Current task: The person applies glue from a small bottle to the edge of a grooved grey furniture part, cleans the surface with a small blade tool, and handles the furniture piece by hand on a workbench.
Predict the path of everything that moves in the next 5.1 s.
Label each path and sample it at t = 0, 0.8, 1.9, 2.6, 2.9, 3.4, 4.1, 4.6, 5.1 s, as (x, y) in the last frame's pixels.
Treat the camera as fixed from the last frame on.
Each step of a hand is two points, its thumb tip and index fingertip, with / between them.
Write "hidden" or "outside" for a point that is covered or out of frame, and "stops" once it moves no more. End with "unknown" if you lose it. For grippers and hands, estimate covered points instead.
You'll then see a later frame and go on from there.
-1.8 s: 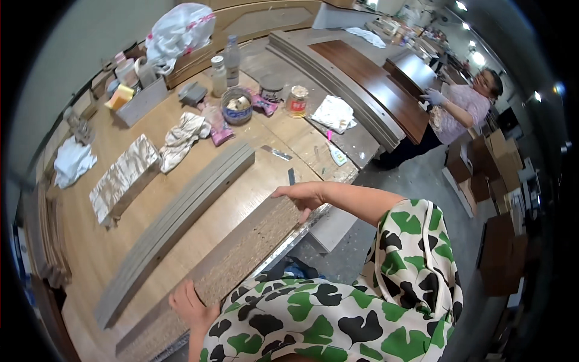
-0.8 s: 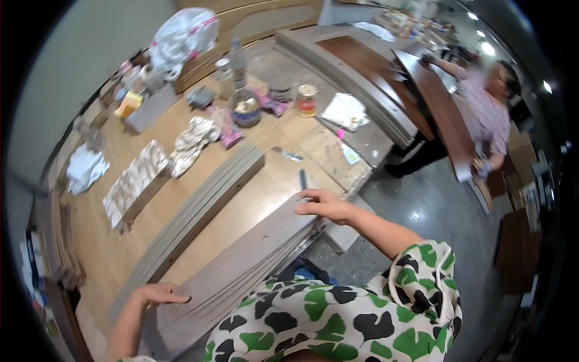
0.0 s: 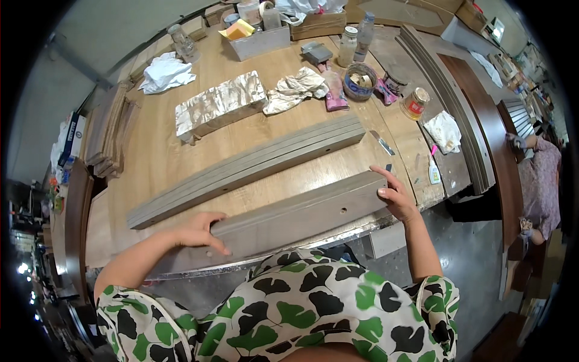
stack of long grey boards: (285, 222) (252, 194) (229, 211) (254, 192) (249, 218) (243, 236) (252, 232) (241, 263) (229, 276)
left hand: (225, 254)/(228, 226) (243, 221)/(229, 173) (249, 216)/(228, 167) (236, 220)/(235, 167) (226, 244)/(233, 196) (236, 275)/(226, 265) (263, 249)/(271, 239) (249, 291)/(267, 264) (228, 310)/(252, 290)
right hand: (379, 194)/(372, 169) (363, 177)/(368, 133) (273, 164)/(269, 144) (308, 198)/(268, 158) (300, 234)/(264, 190) (288, 258)/(257, 214) (350, 208)/(348, 191) (340, 256)/(343, 266) (307, 305)/(298, 304)

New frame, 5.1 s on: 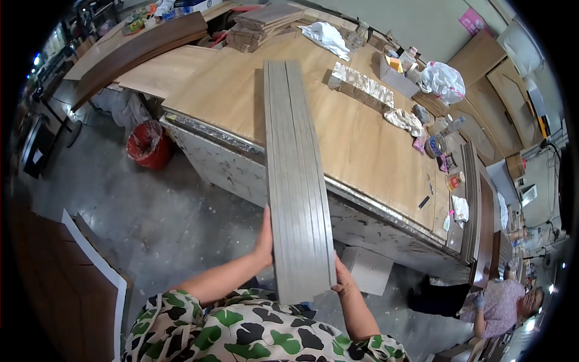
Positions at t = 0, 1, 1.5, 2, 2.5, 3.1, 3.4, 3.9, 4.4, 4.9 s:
stack of long grey boards: (288, 181) (208, 168) (215, 141) (257, 119) (260, 109) (268, 95) (290, 97) (298, 101) (321, 118) (300, 114)
left hand: (266, 206)/(288, 211) (170, 178)/(182, 186) (190, 141)/(199, 155) (224, 114)/(225, 132) (231, 103)/(230, 104) (233, 137)/(261, 109) (237, 133)/(257, 98) (242, 132)/(260, 98) (253, 130)/(283, 104) (255, 91)/(250, 82)
right hand: (332, 251)/(313, 252) (165, 253)/(166, 259) (157, 211)/(157, 210) (172, 167)/(173, 164) (180, 142)/(182, 140) (216, 152)/(216, 167) (333, 117)/(333, 122) (331, 95)/(335, 101) (357, 126)/(361, 132) (419, 153)/(416, 150)

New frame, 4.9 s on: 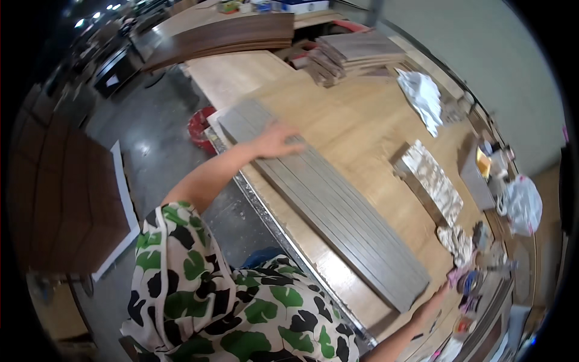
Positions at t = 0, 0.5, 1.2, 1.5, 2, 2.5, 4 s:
stack of long grey boards: (335, 201) (330, 202) (346, 222) (350, 226) (352, 226) (362, 230) (394, 250)
left hand: (298, 151)/(299, 134) (249, 99)/(250, 108) (235, 90)/(232, 98) (209, 98)/(218, 110) (210, 100)/(222, 110) (335, 271)/(377, 236) (353, 276)/(400, 249)
right hand: (445, 289)/(448, 279) (434, 289)/(430, 275) (435, 289)/(425, 271) (428, 305)/(420, 285) (431, 308)/(422, 288) (432, 278)/(432, 271) (417, 290)/(416, 273)

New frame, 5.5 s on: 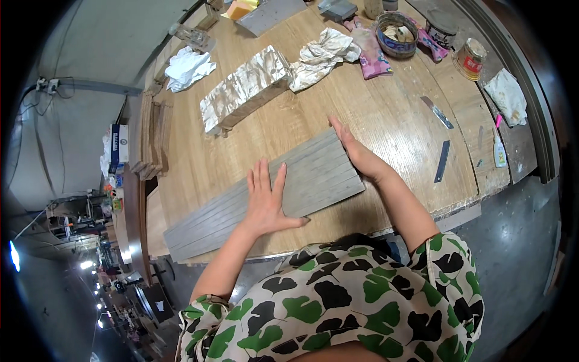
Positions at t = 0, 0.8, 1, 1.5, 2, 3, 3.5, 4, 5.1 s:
stack of long grey boards: (270, 188) (258, 195) (260, 194) (250, 198) (252, 198) (250, 200) (247, 202) (253, 197) (238, 207)
left hand: (302, 221)/(281, 164) (302, 216)/(283, 162) (303, 215)/(283, 162) (304, 214)/(283, 162) (305, 214)/(285, 162) (306, 215)/(285, 162) (307, 215)/(284, 162) (305, 213)/(287, 160) (311, 211)/(292, 158)
right hand: (343, 126)/(331, 118) (358, 145)/(342, 132) (364, 131)/(344, 123) (344, 111)/(331, 109) (351, 128)/(340, 122) unknown

